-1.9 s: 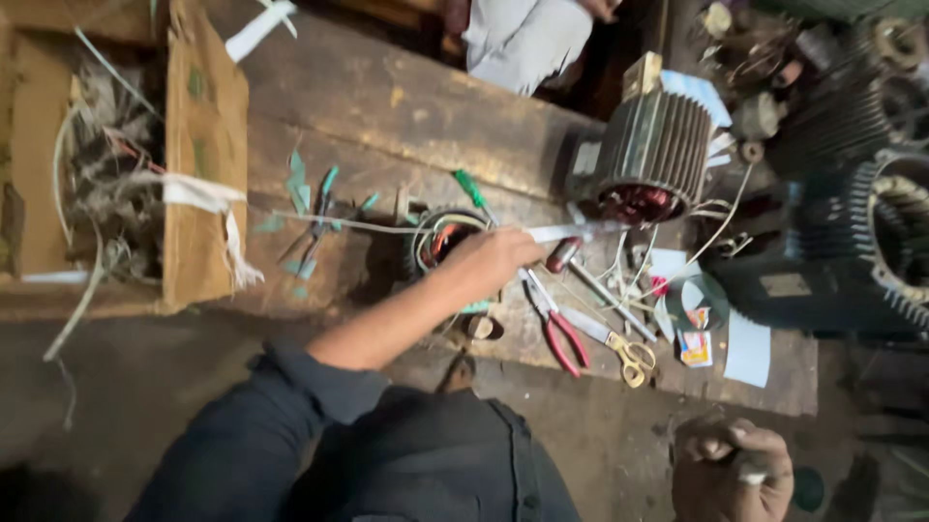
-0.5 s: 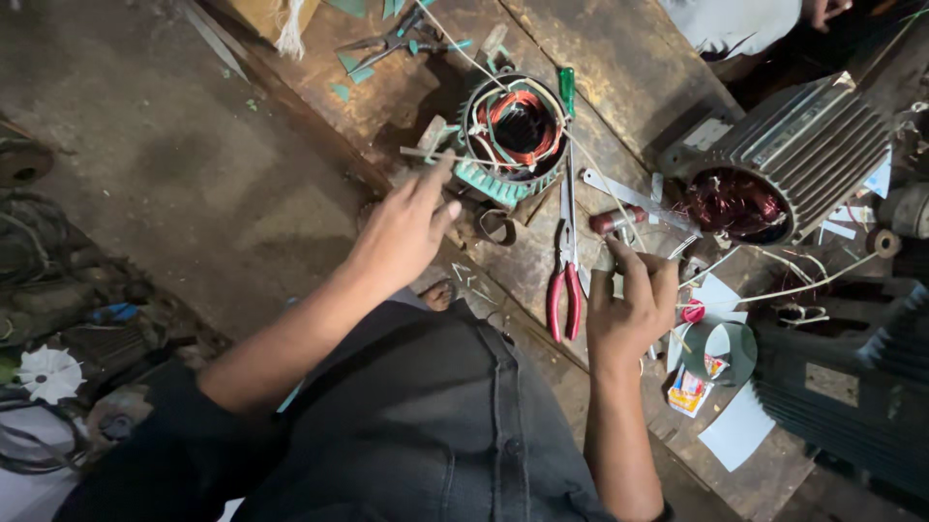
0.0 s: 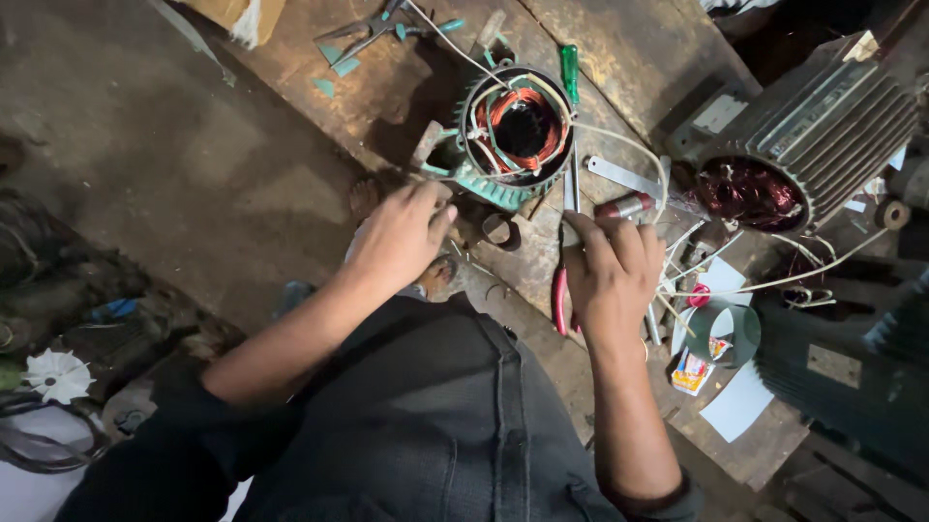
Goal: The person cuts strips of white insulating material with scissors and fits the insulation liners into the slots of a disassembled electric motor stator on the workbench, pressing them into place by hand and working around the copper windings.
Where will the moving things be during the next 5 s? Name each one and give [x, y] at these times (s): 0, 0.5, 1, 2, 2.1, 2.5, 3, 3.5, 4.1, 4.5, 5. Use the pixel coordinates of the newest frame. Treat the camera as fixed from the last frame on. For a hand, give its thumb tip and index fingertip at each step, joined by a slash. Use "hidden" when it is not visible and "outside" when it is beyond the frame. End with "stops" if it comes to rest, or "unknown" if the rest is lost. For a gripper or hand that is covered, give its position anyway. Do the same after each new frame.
left hand: [452, 212]/[444, 191] [459, 220]/[448, 196] [457, 211]/[448, 193] [464, 182]/[436, 204] [468, 206]/[434, 199] [574, 220]/[586, 197] [523, 172]/[529, 169] [514, 168]/[547, 150] [452, 221]/[443, 190] [453, 204]/[452, 197] [458, 203]/[465, 194]
right hand: [579, 246]/[572, 215] [545, 206]/[533, 180] [607, 224]/[617, 210] [584, 247]/[586, 233] [601, 249]/[607, 235] [629, 245]/[639, 251] [620, 249]/[626, 256] [608, 270]/[621, 253] [555, 245]/[554, 220] [538, 196]/[525, 177] [538, 187]/[517, 169]

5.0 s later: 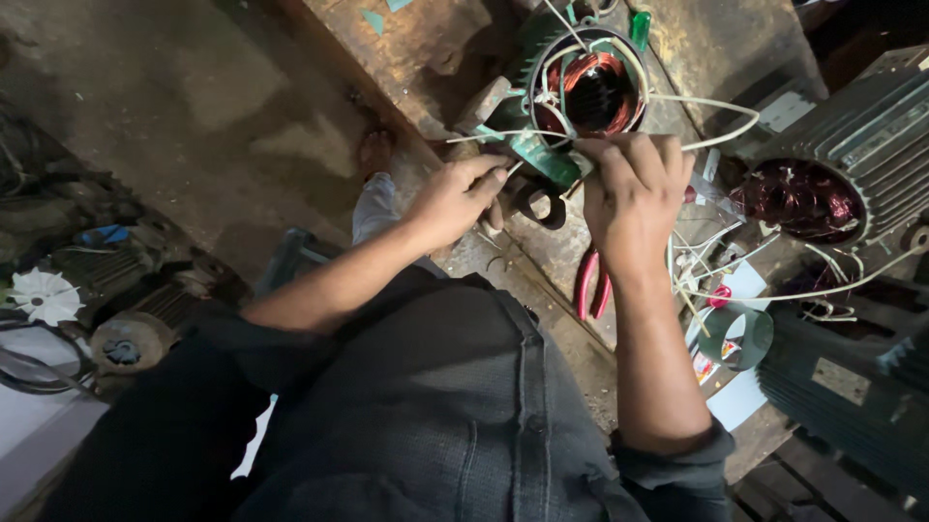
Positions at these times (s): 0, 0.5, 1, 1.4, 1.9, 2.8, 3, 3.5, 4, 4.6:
left hand: [504, 173]/[510, 164] [512, 200]/[514, 159] [515, 190]/[515, 154] [512, 184]/[520, 157] [502, 161]/[517, 172] [508, 177]/[507, 164] [502, 164]/[507, 166] [415, 187]/[412, 193] [368, 235]/[362, 238] [399, 195]/[410, 175]
right hand: [598, 167]/[583, 145] [648, 180]/[637, 161] [606, 181]/[589, 154] [593, 169]/[576, 145] [582, 172]/[572, 150] [568, 168]/[558, 148] [595, 173]/[581, 148] [601, 175]/[593, 158] [609, 166]/[601, 144] [524, 270]/[528, 254]

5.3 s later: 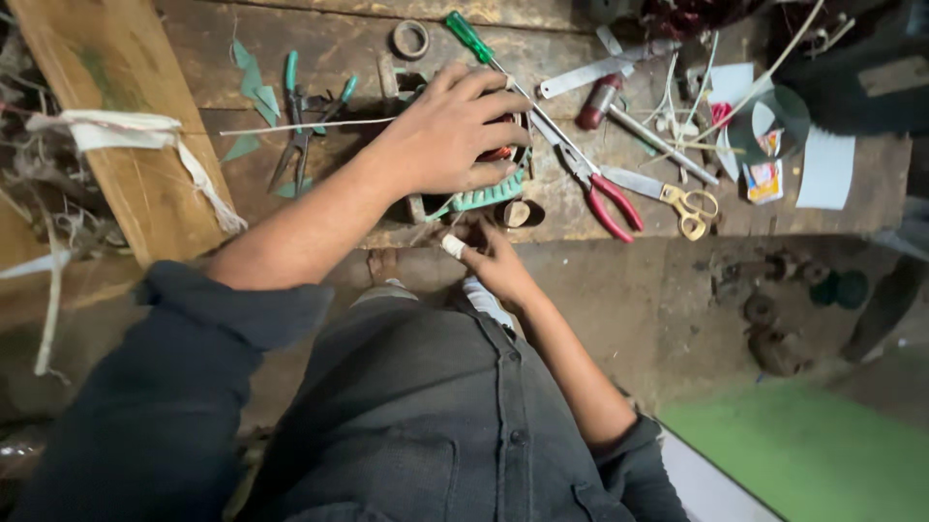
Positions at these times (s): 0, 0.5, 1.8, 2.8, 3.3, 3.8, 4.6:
small green motor stator with copper windings: [464, 145] [452, 148] [441, 150] [441, 142] stops
roll of black electrical tape: [411, 39] [411, 39] [411, 39] outside [642, 201] [643, 230] [590, 258]
left hand: [509, 171]/[526, 138] [502, 172]/[516, 140] [412, 114]/[378, 122] outside [667, 215]/[651, 178] [684, 273]/[691, 228] [559, 227]/[573, 201]
right hand: [441, 239]/[443, 216] [509, 271]/[495, 270] [596, 156]/[577, 165] [662, 215]/[680, 177] [681, 248]/[677, 219] [646, 262]/[661, 246] [584, 282]/[605, 234]

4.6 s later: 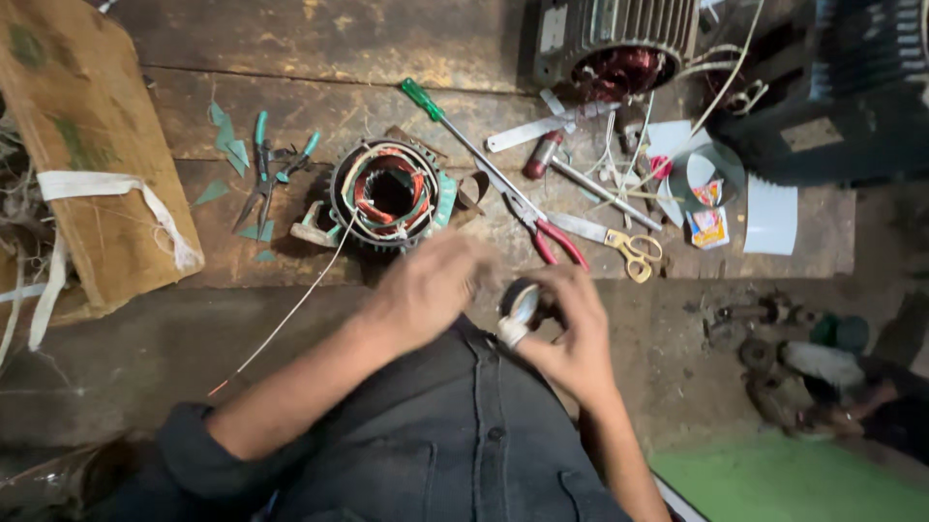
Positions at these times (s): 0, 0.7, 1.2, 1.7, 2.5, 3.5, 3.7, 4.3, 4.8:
roll of black electrical tape: [523, 303] [502, 284] [479, 235] [476, 241] [476, 221] [477, 215] [480, 231] [487, 235] [482, 248]
left hand: [478, 275]/[487, 251] [458, 228]/[462, 217] [452, 226]/[453, 215] [453, 238]/[457, 221] [449, 229]/[451, 220] [453, 227]/[451, 220] [452, 230]/[450, 224] [486, 233]/[472, 216] [484, 224]/[475, 207]
right hand: [509, 327]/[527, 281] [512, 306]/[500, 285] [470, 247]/[482, 246] [470, 255]/[478, 251] [482, 257]/[478, 205] [464, 243]/[473, 202] [476, 254]/[485, 240] [474, 254]/[484, 217] [482, 260]/[480, 231]

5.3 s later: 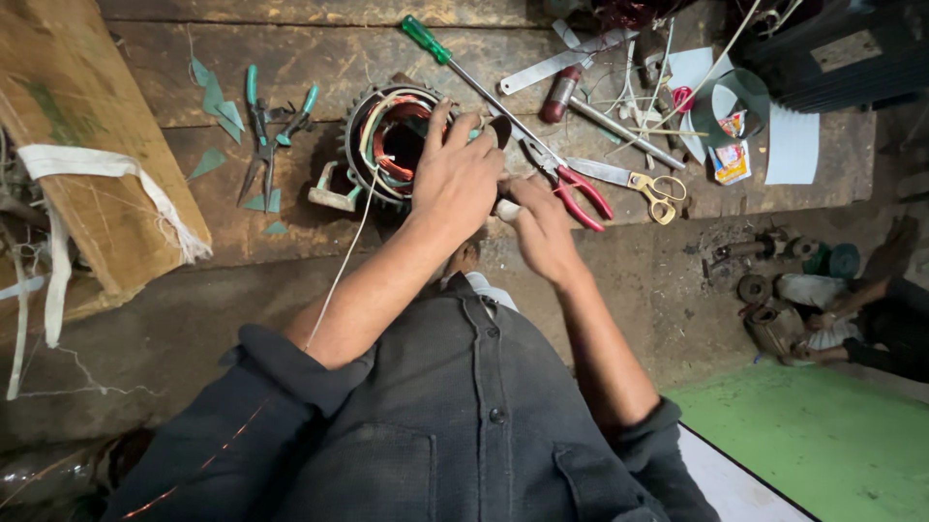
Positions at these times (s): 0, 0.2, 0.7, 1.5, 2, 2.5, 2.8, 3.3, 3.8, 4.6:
roll of black electrical tape: [507, 196] [545, 218] [641, 273] [552, 224] [504, 198] [551, 202] [549, 201] [553, 205] [553, 227] [519, 192]
left hand: [501, 171]/[489, 159] [498, 170]/[490, 160] [485, 195]/[492, 172] [479, 177]/[481, 128] [435, 201]/[430, 175] [434, 202]/[448, 177] [478, 165]/[488, 150] [483, 179]/[489, 177] [489, 181]/[490, 173] [481, 180]/[495, 164]
right hand: [510, 211]/[495, 193] [532, 270]/[511, 280] [618, 253]/[625, 244] [495, 221]/[518, 187] [478, 202]/[479, 190] [524, 202]/[530, 181] [530, 201]/[536, 174] [527, 209]/[535, 188] [523, 231]/[535, 223] [518, 194]/[511, 163]

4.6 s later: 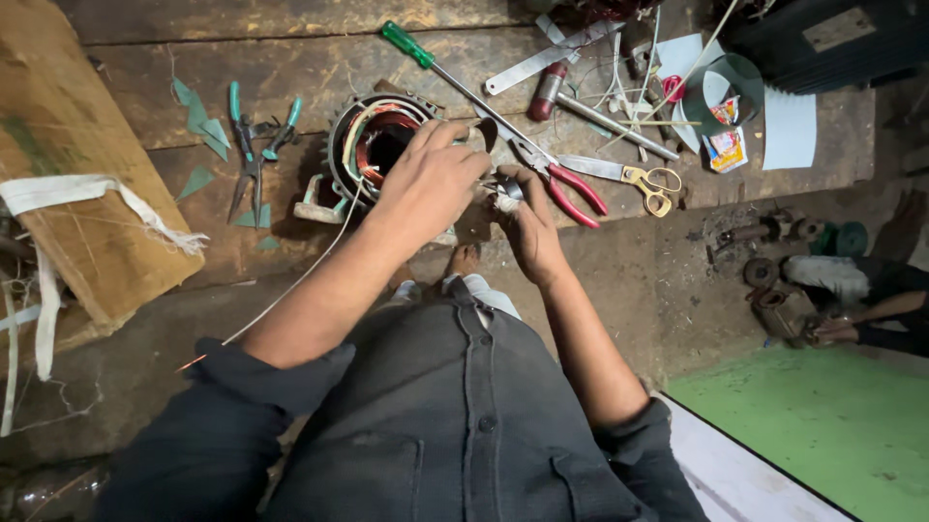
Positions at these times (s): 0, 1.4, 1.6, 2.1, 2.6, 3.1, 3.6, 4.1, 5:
roll of black electrical tape: [508, 193] [495, 180] [496, 180] [494, 178] [492, 170] [493, 184] [498, 199] hidden hidden
left hand: [468, 183]/[482, 166] [463, 172]/[485, 140] [461, 178]/[469, 166] [461, 179]/[465, 173] [463, 178]/[465, 174] [468, 179]/[472, 173] [493, 182]/[479, 167] [491, 174]/[479, 159] [484, 192]/[479, 169]
right hand: [507, 195]/[498, 164] [487, 198]/[489, 188] [489, 201]/[490, 188] [499, 208]/[501, 175] [503, 208]/[501, 164] [487, 220]/[500, 194] [487, 207]/[501, 178] [489, 206]/[484, 190] [544, 231]/[547, 222]

